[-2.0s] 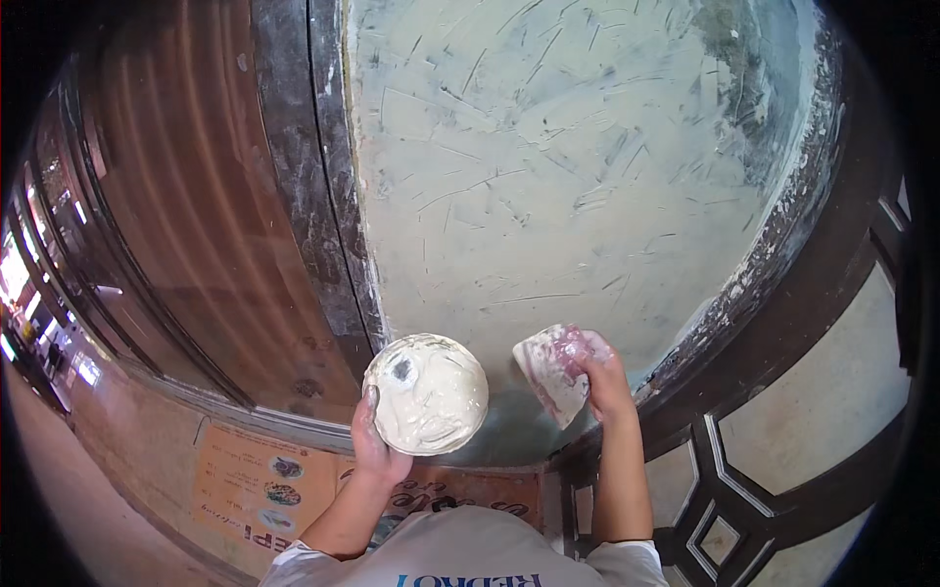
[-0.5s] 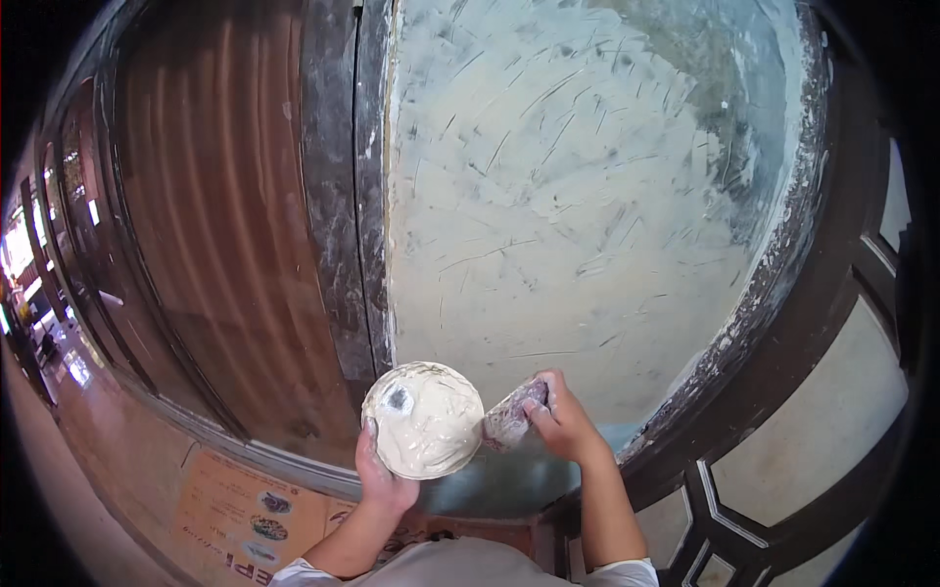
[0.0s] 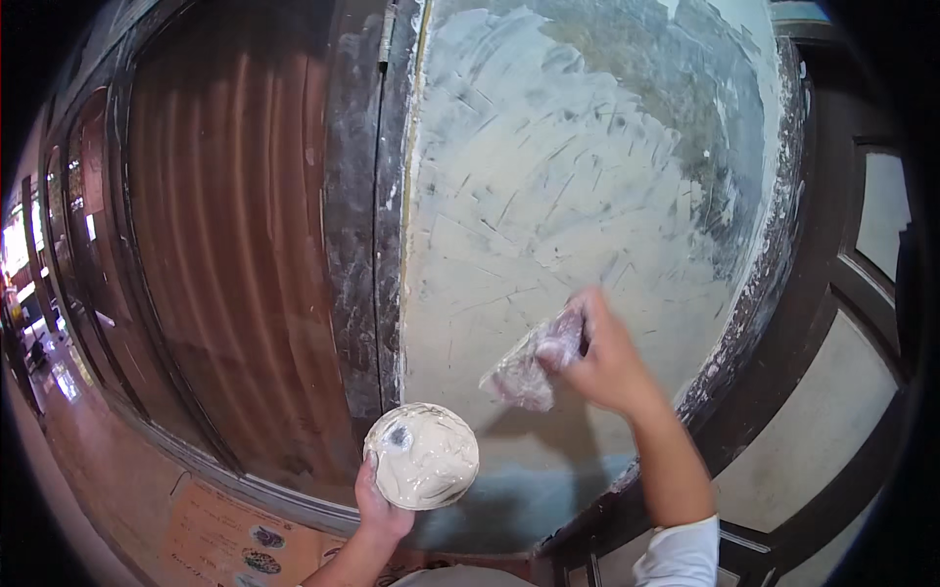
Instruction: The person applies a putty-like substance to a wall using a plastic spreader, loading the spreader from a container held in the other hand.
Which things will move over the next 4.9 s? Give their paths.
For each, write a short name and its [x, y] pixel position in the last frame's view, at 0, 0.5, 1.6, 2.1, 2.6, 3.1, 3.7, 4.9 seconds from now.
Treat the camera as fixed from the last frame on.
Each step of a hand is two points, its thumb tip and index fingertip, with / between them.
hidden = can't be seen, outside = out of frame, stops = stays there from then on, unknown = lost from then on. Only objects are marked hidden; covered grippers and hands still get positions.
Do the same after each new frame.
round container of putty: [421, 456] [391, 454] [361, 449] [364, 453] [360, 453] [361, 457] [375, 442] [498, 471]
putty-smeared pink plastic spreader: [535, 362] [512, 60] [519, 42] [585, 35] [534, 64] [588, 60] [551, 449] [547, 452]
left hand: [369, 452]/[397, 431] [343, 452]/[370, 430] [318, 436]/[348, 424] [320, 440]/[349, 430] [316, 438]/[346, 427] [319, 444]/[348, 431] [338, 453]/[365, 435] [456, 474]/[487, 454]
right hand: [540, 351]/[569, 317] [512, 38]/[525, 6] [510, 19]/[552, 1] [568, 9]/[621, 16] [522, 35]/[568, 26] [585, 24]/[629, 34] [571, 434]/[572, 418] [549, 442]/[543, 427]

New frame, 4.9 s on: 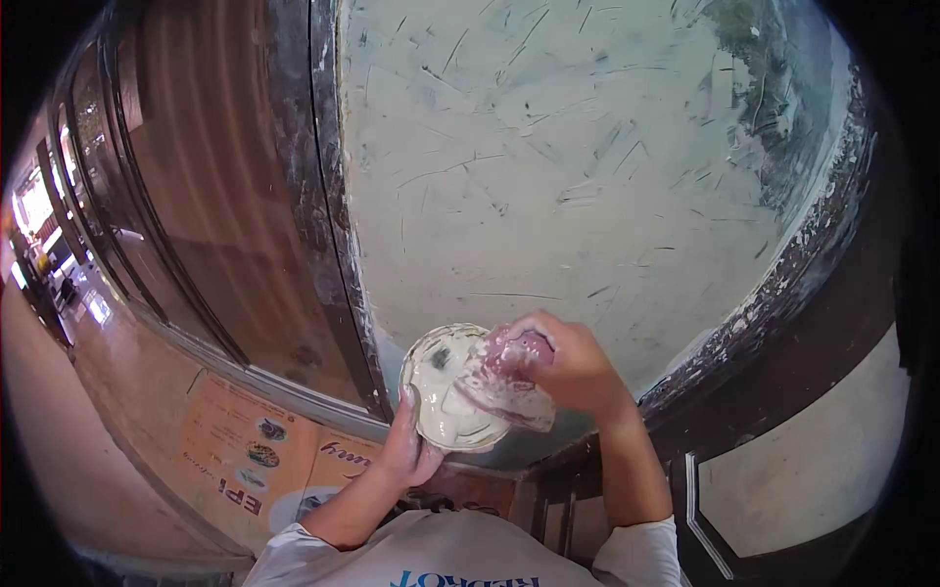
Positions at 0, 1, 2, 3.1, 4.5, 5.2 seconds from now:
round container of putty: [457, 387] [413, 355] [316, 313] [321, 315] [318, 317] [321, 323]
putty-smeared pink plastic spreader: [508, 377] [419, 340] outside outside outside outside
left hand: [404, 382]/[452, 364] [351, 351]/[408, 330] [267, 313]/[313, 287] [273, 312]/[319, 293] [277, 315]/[319, 299] [279, 317]/[321, 303]
right hand: [512, 365]/[511, 344] [455, 342]/[427, 310] unknown

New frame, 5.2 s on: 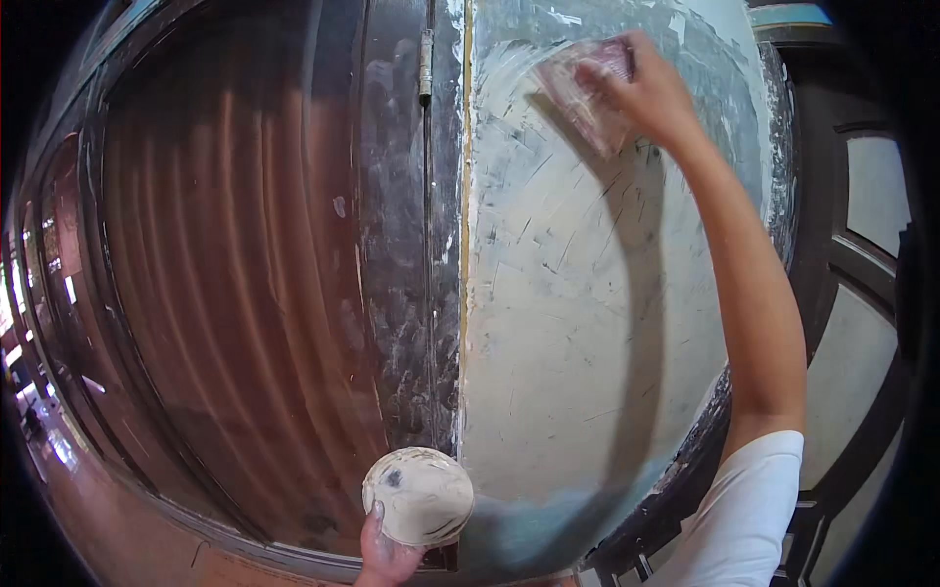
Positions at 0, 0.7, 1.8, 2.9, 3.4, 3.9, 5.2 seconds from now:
putty-smeared pink plastic spreader: [586, 92] [532, 97] [566, 83] [537, 79] [523, 107] [543, 92] [571, 77]
left hand: [376, 503]/[405, 479] [377, 509]/[406, 484] [379, 512]/[412, 486] [384, 514]/[417, 489] [384, 517]/[416, 494] [386, 516]/[418, 490] [383, 510]/[413, 486]
right hand: [590, 65]/[621, 48] [542, 60]/[571, 38] [563, 68]/[597, 51] [552, 48]/[595, 34] [540, 78]/[569, 47] [555, 70]/[585, 51] [562, 58]/[594, 45]

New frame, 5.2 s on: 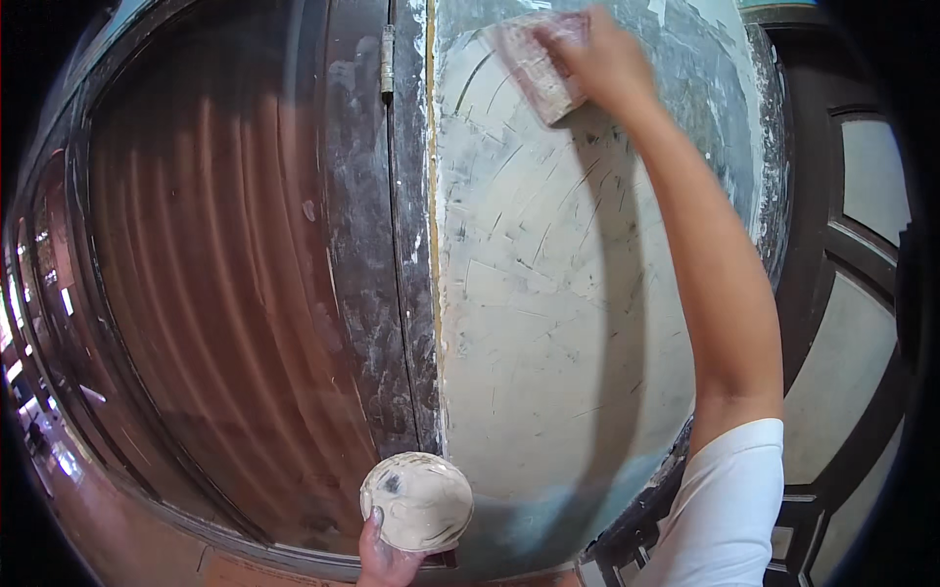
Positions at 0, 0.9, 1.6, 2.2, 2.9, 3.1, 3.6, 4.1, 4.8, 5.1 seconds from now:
round container of putty: [416, 502] [414, 503] [541, 472] [569, 463] [535, 476] [532, 486] [511, 495] [431, 486] [452, 507] [447, 504]
putty-smeared pink plastic spreader: [543, 63] [625, 320] [657, 417] [634, 445] [625, 462] [622, 463] [576, 470] [574, 369] [544, 63] [549, 63]
left hand: [373, 510]/[403, 484] [379, 512]/[405, 482] [484, 490]/[513, 453] [504, 475]/[544, 440] [482, 495]/[518, 458] [489, 509]/[503, 472] [465, 521]/[483, 483] [376, 514]/[411, 467] [405, 518]/[435, 495] [399, 512]/[430, 489]
right hand: [532, 44]/[567, 28] [658, 285]/[671, 270] [656, 389]/[632, 402] [628, 420]/[627, 416] [621, 441]/[628, 433] [619, 441]/[628, 427] [571, 458]/[576, 433] [578, 365]/[606, 330] [536, 33]/[575, 25] [542, 32]/[579, 28]

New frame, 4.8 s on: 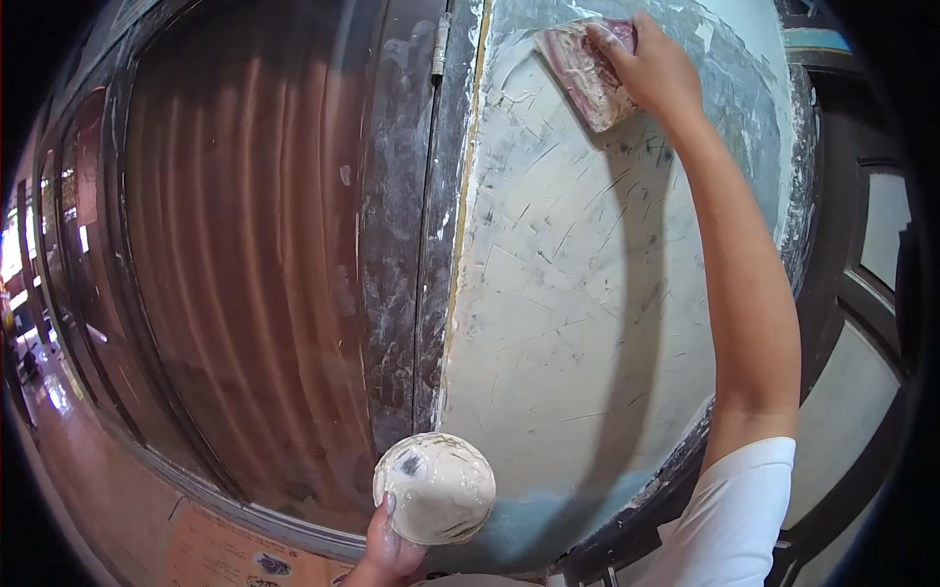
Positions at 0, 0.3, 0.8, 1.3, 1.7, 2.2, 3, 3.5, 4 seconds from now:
round container of putty: [435, 489] [430, 484] [418, 480] [422, 482] [438, 481] [507, 464] [527, 493] [534, 501] [512, 500]
putty-smeared pink plastic spreader: [589, 70] [594, 72] [570, 97] [578, 69] [673, 185] [585, 447] [617, 470] [622, 489] [569, 532]
left hand: [387, 492]/[420, 474] [382, 485]/[415, 468] [372, 481]/[402, 464] [371, 480]/[405, 465] [386, 480]/[422, 463] [455, 465]/[486, 445] [486, 514]/[501, 481] [504, 530]/[505, 493] [469, 519]/[495, 486]
right hand: [584, 40]/[623, 38] [591, 41]/[626, 42] [585, 56]/[619, 55] [593, 31]/[623, 37] [694, 167]/[706, 167] [590, 463]/[603, 449] [625, 477]/[626, 466] [633, 476]/[633, 456] [588, 534]/[587, 521]

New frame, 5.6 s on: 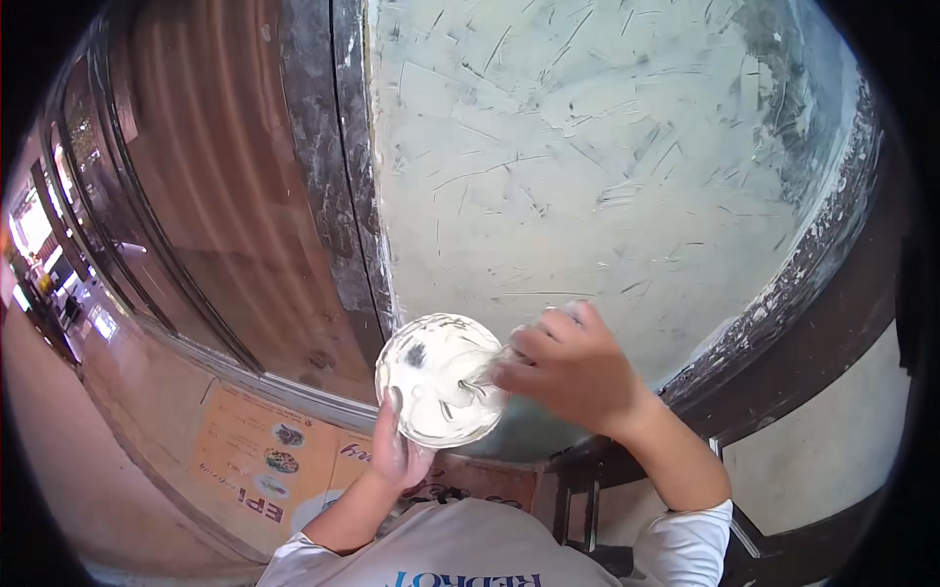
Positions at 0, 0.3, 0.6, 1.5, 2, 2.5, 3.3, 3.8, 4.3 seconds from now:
round container of putty: [442, 380] [429, 370] [457, 385] [436, 368] [437, 376] [446, 378] [443, 383] [430, 371] [407, 363]
putty-smeared pink plastic spreader: [502, 365] [513, 375] [545, 298] [513, 332] [493, 353] [511, 358] [533, 365] [513, 338] [526, 354]
left hand: [394, 389]/[427, 365] [372, 381]/[408, 353] [401, 387]/[436, 366] [374, 363]/[419, 341] [372, 358]/[421, 342] [379, 366]/[424, 349] [373, 368]/[418, 348] [364, 360]/[407, 338] [344, 378]/[376, 345]
right hand: [517, 372]/[510, 379] [533, 389]/[528, 394] [523, 354]/[520, 364] [506, 351]/[498, 352] [509, 365]/[498, 367] [492, 344]/[491, 345] [528, 342]/[538, 313] [539, 348]/[548, 330] [543, 345]/[556, 326]

